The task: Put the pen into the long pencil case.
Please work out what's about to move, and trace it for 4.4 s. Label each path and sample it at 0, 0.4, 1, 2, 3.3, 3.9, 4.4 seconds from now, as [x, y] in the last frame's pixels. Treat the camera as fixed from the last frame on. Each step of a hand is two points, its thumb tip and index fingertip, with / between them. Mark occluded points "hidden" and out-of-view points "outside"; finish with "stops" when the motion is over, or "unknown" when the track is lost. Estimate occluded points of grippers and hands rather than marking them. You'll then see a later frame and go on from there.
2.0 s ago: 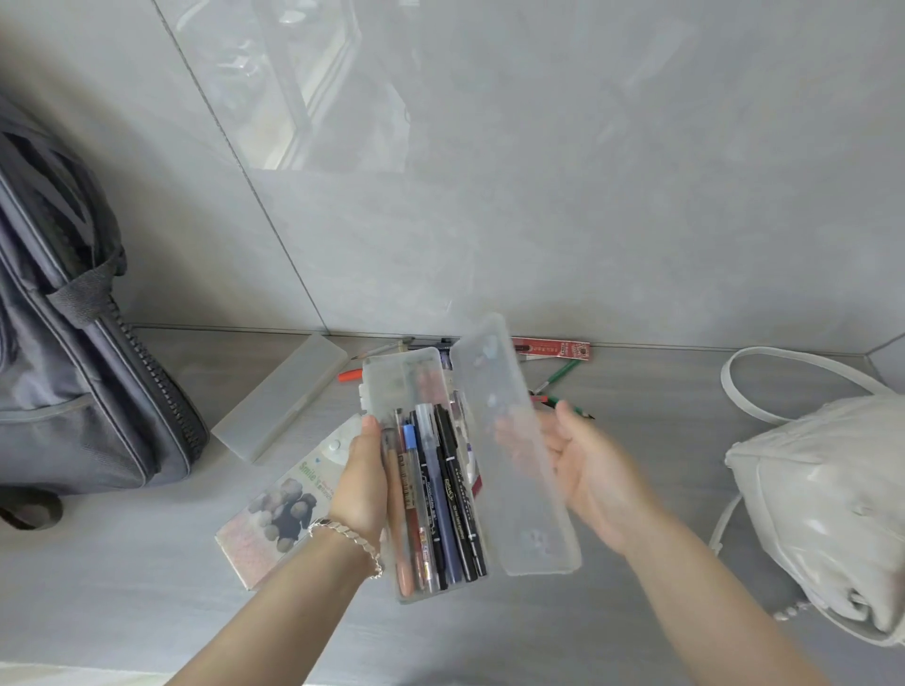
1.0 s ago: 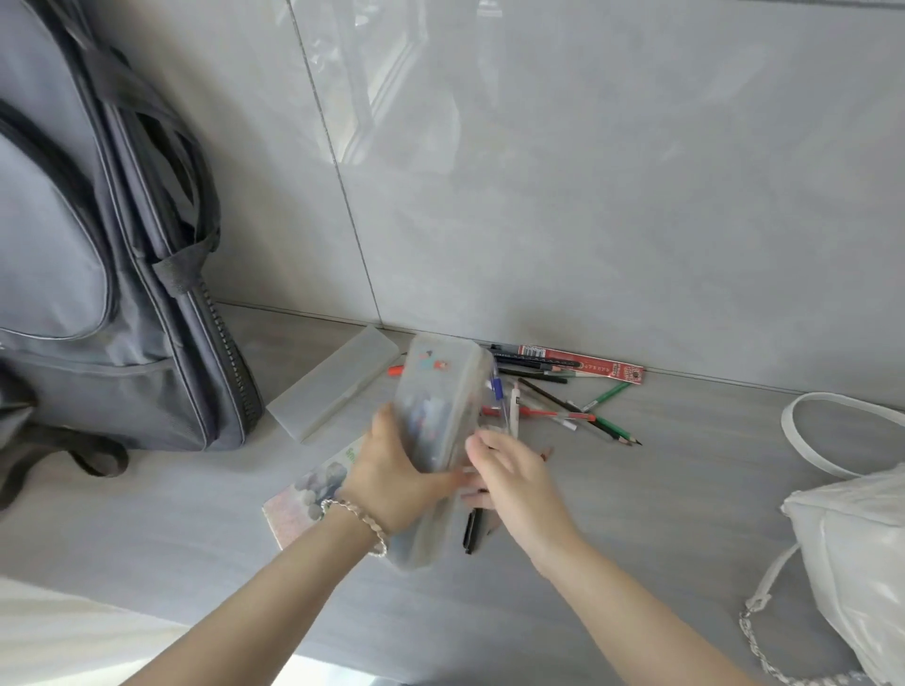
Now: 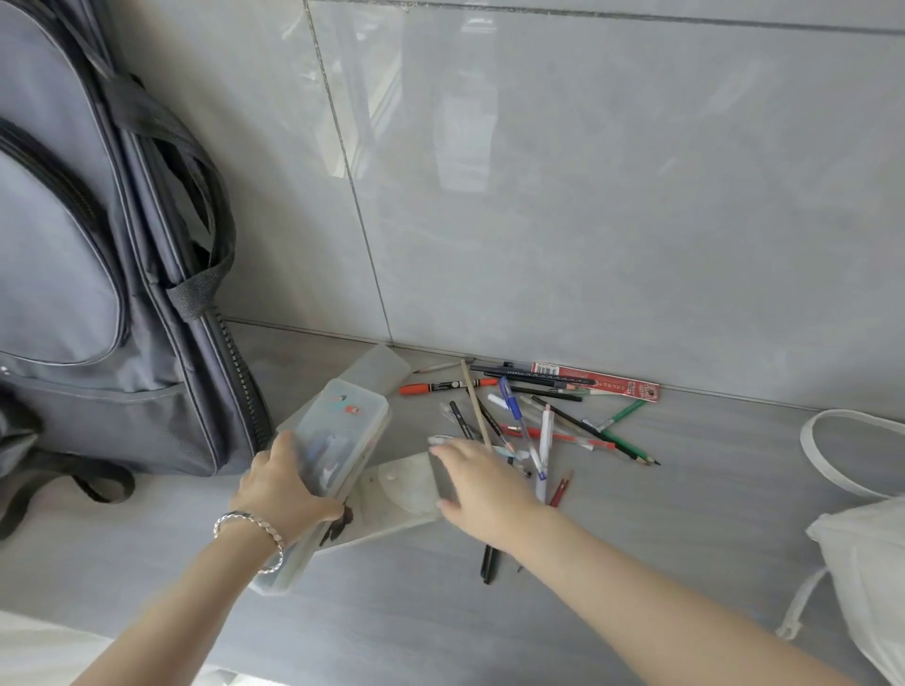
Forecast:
transparent pen box with stickers: [320, 481] [304, 481] [336, 506] stops
long printed pencil case: [375, 502] [379, 518] [545, 514] [365, 496] [390, 522] [477, 555] [430, 498]
blue pen: [513, 406] [513, 406] [513, 406] [514, 401] [587, 428] [528, 481] [567, 390]
black marker: [491, 559] [491, 559] [491, 559] [491, 559] [569, 430] [502, 480] [542, 496]
left hand: [345, 511]/[302, 452] [324, 515]/[291, 450] [502, 592]/[480, 416] [362, 422]/[358, 447] [395, 449]/[389, 484] [466, 450]/[457, 491] [412, 413]/[411, 447]
right hand: [436, 487]/[427, 433] [449, 530]/[419, 451] [607, 541]/[558, 464] [514, 378]/[510, 371] [552, 429]/[543, 424] [500, 442]/[494, 423] [579, 408]/[564, 401]

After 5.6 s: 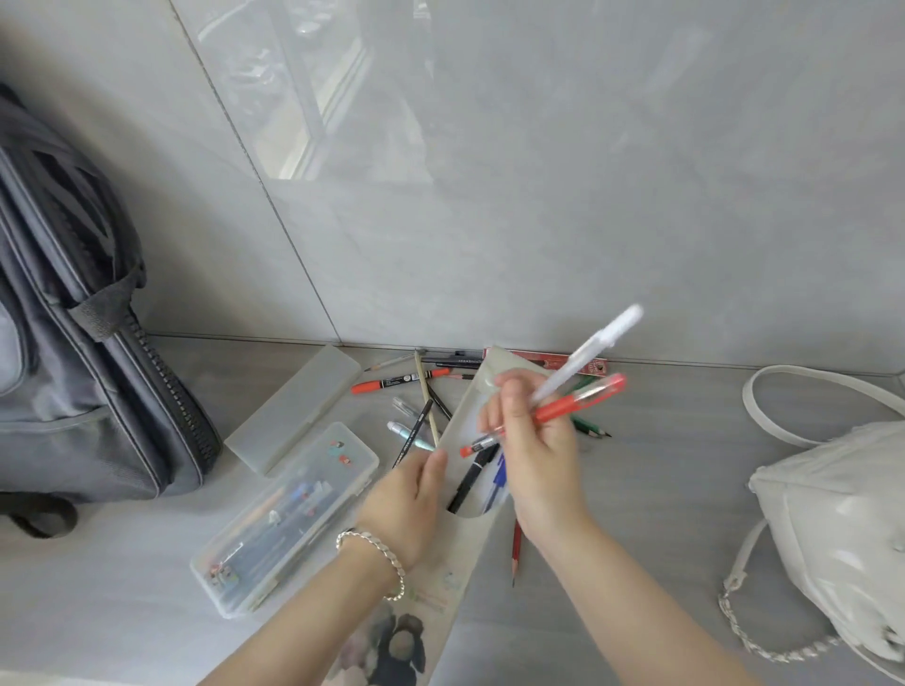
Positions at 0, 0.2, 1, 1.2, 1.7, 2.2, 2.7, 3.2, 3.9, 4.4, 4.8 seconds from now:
long printed pencil case: [445, 545] [448, 548] [443, 529] [425, 489] [401, 475] [419, 521] [441, 531] [430, 511] [377, 470] [371, 471] [396, 487]
red pen and white pen pair: [559, 392] [492, 425] [479, 441] [448, 372] [448, 372] [448, 372] hidden hidden hidden hidden hidden
red pen refill packet: [554, 362] [554, 362] [554, 362] [547, 356] [527, 374] [521, 421] [462, 474] [461, 433] [402, 382] stops
white pen with green grip: hidden hidden hidden hidden [562, 363] [562, 363] [562, 363] [562, 363] [533, 360] [519, 355] [576, 421]
gray pen: hidden hidden hidden hidden hidden hidden hidden hidden [485, 363] [489, 374] [528, 394]
left hand: [435, 441]/[437, 481] [441, 445]/[439, 489] [439, 429]/[445, 463] [411, 406]/[420, 438] [380, 400]/[397, 426] [413, 437]/[423, 463] [424, 436]/[426, 479] [416, 431]/[427, 463] [354, 403]/[368, 437] [347, 406]/[365, 438] [373, 417]/[387, 452]
right hand: [504, 376]/[487, 386] [456, 417]/[473, 383] [474, 409]/[465, 389] [544, 364]/[530, 359] [571, 374]/[568, 373] [549, 400]/[547, 405] [469, 452]/[451, 412] [499, 385]/[487, 384] [545, 377]/[533, 364] [528, 373]/[516, 352] [545, 426]/[523, 424]

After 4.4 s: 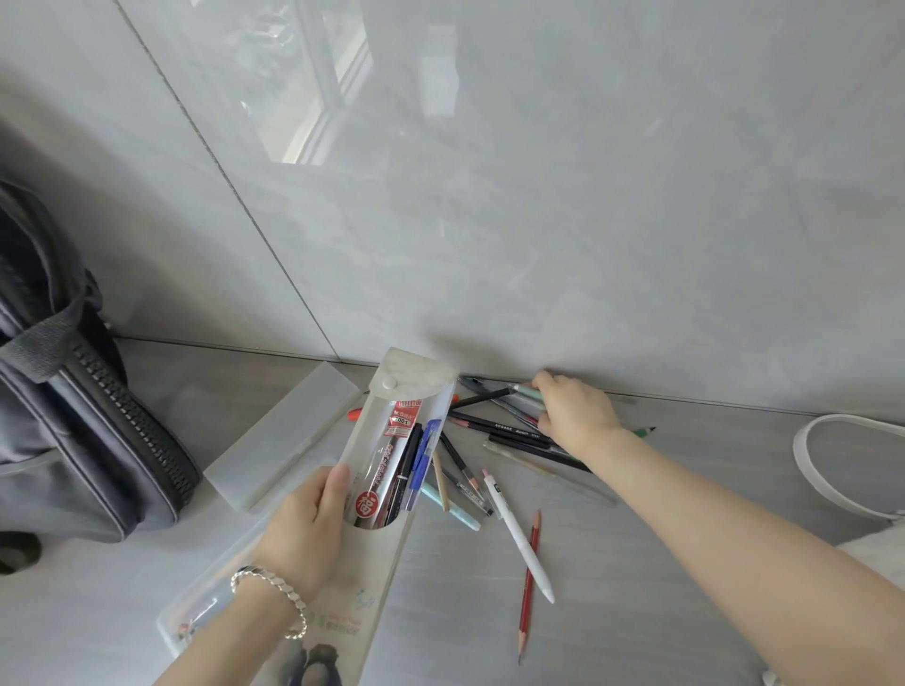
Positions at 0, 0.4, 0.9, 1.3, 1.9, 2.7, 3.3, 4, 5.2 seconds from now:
long printed pencil case: [361, 537] [390, 559] [445, 604] [433, 600] [451, 620] [388, 539] [362, 560] [431, 601] [357, 590]
white pen with green grip: [540, 396] [618, 532] [538, 680] [592, 662] [518, 577] [415, 495] stops
gray pen: [502, 405] [550, 453] [519, 504] [456, 493] hidden hidden hidden hidden hidden
bunch of dark pens: hidden hidden hidden hidden hidden [530, 417] [511, 408] [505, 509] [455, 635]
white retractable pen: [519, 537] [519, 537] [519, 537] [519, 537] [519, 537] [519, 537] [519, 537] [519, 537] [503, 504]
left hand: [337, 455]/[356, 496] [366, 470]/[381, 515] [421, 497]/[421, 551] [408, 499]/[414, 539] [439, 507]/[440, 563] [362, 454]/[376, 486] [335, 473]/[353, 513] [407, 502]/[420, 529] [330, 497]/[343, 542]
right hand: [547, 408]/[535, 381] [569, 496]/[543, 495] [479, 509]/[470, 546] [557, 553]/[511, 498] [490, 516]/[512, 498] [592, 404]/[570, 383] [523, 423]/[536, 406] [538, 431]/[538, 428] [499, 521]/[503, 481]

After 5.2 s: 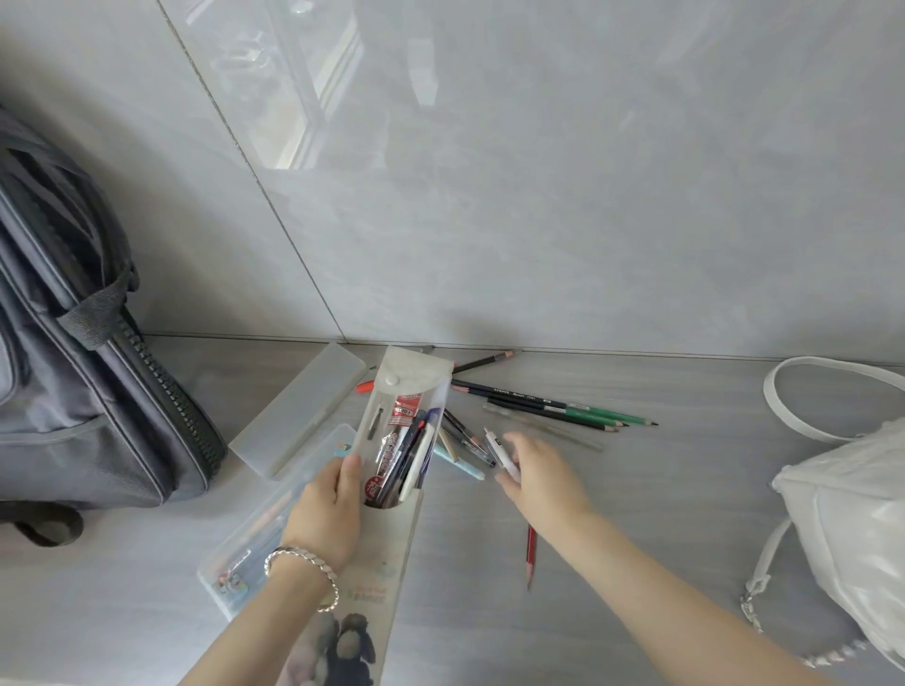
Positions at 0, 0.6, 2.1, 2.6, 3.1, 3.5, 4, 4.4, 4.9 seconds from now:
long printed pencil case: [379, 523] [373, 528] [439, 561] [443, 565] [444, 552] [439, 534] [317, 478] [310, 487] [308, 498]
white retractable pen: [505, 458] [527, 419] [464, 492] [470, 494] [462, 479] [444, 459] [278, 385] stops
orange and black marker: [366, 386] [366, 386] [366, 386] [366, 386] [366, 386] [366, 386] [366, 386] [366, 386] [361, 356]
left hand: [349, 445]/[363, 484] [344, 450]/[355, 495] [420, 469]/[429, 509] [424, 472]/[431, 513] [425, 457]/[428, 504] [421, 446]/[426, 478] [289, 399]/[307, 432] [280, 412]/[299, 444] [266, 427]/[287, 452]
right hand: [502, 468]/[503, 435] [527, 426]/[527, 414] [453, 482]/[445, 417] [485, 452]/[489, 405] [478, 464]/[503, 429] [465, 449]/[484, 424] [426, 360]/[419, 349] [454, 378]/[451, 376] [436, 388]/[442, 382]

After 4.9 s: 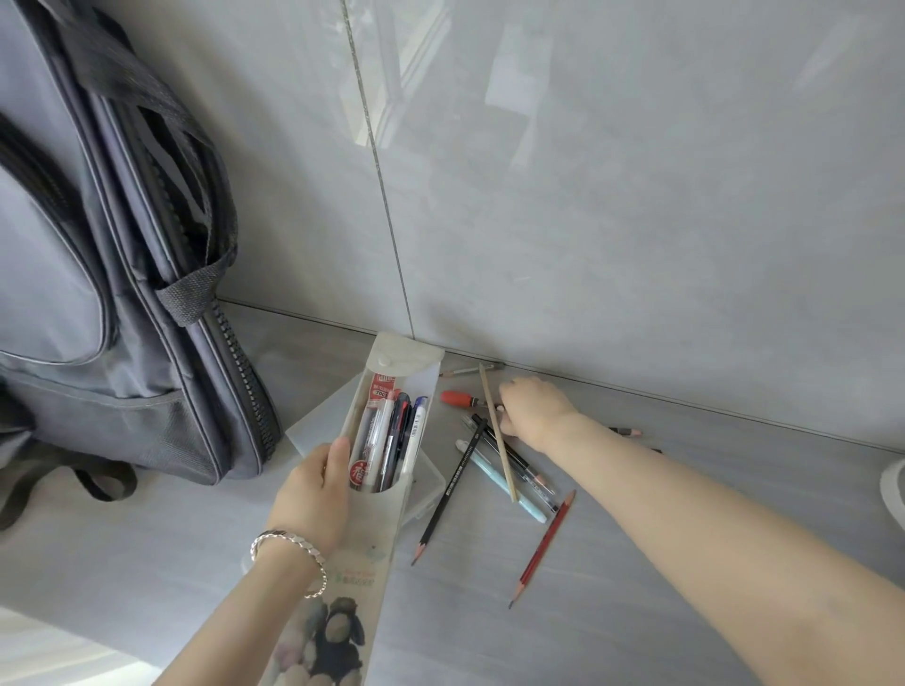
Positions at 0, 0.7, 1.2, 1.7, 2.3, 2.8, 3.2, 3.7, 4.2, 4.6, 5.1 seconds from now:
long printed pencil case: [365, 512] [382, 541] [409, 558] [503, 620] [518, 641] [371, 543] [379, 547] [506, 615] [491, 627] [509, 639] [526, 657]
orange and black marker: [488, 405] [528, 461] [665, 541] [634, 565] [579, 615] [601, 623] stops
clear black gel pen: [520, 474] [511, 461] [539, 459] [590, 454] [529, 565] hidden hidden hidden hidden hidden hidden
light blue pen: [502, 481] [502, 481] [502, 481] [502, 481] [502, 481] [490, 477] [536, 496] [616, 542] [559, 604] [595, 625] [595, 625]
left hand: [334, 430]/[348, 457] [361, 447]/[374, 484] [386, 463]/[394, 504] [485, 501]/[486, 550] [504, 515]/[498, 577] [350, 438]/[363, 475] [358, 455]/[373, 493] [496, 502]/[494, 539] [479, 518]/[482, 554] [493, 526]/[500, 571] [507, 533]/[521, 578]
right hand: [506, 411]/[510, 405] [516, 469]/[529, 468] [641, 528]/[667, 551] [530, 489]/[544, 450] [536, 505]/[517, 469] [497, 486]/[498, 468] [521, 464]/[532, 457] [568, 497]/[651, 430] [529, 545]/[547, 478] [536, 559]/[563, 472] [555, 512]/[569, 455]

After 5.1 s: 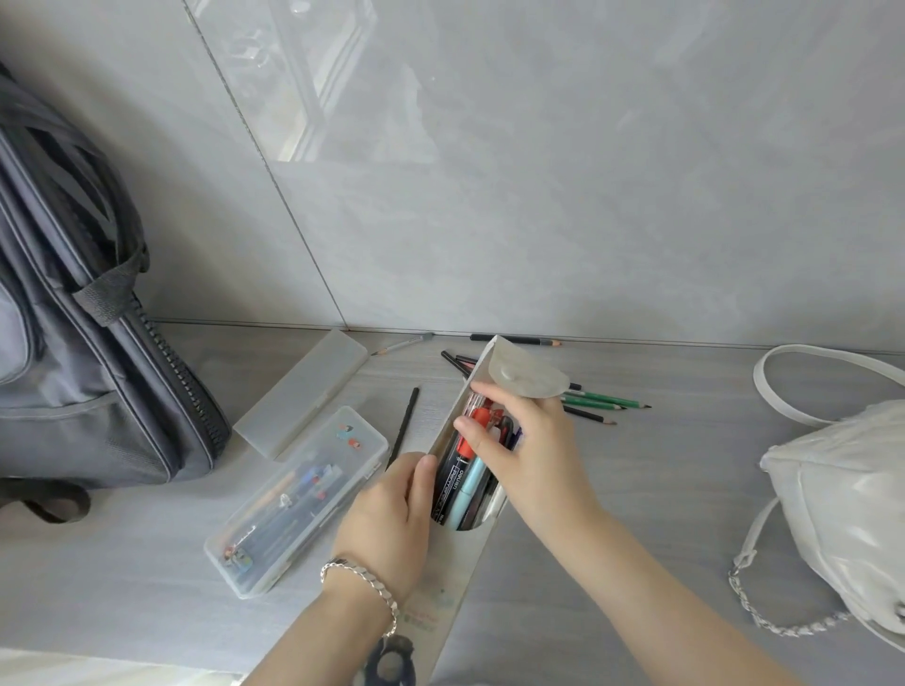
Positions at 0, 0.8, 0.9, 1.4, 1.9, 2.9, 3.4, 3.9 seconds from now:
long printed pencil case: [448, 540] [439, 532] [445, 524] [477, 525] [488, 465] [471, 469] [445, 489] [470, 483]
left hand: [422, 447]/[440, 482] [417, 442]/[426, 479] [426, 434]/[432, 472] [484, 428]/[481, 442] [478, 542]/[413, 411] [456, 532]/[436, 428] [398, 520]/[420, 439] [407, 477]/[460, 430]
right hand: [450, 416]/[465, 376] [513, 426]/[572, 366] [500, 412]/[545, 369] [513, 413]/[512, 398] [555, 379]/[573, 381] [547, 449]/[554, 418] [524, 515]/[529, 500] [557, 481]/[555, 483]

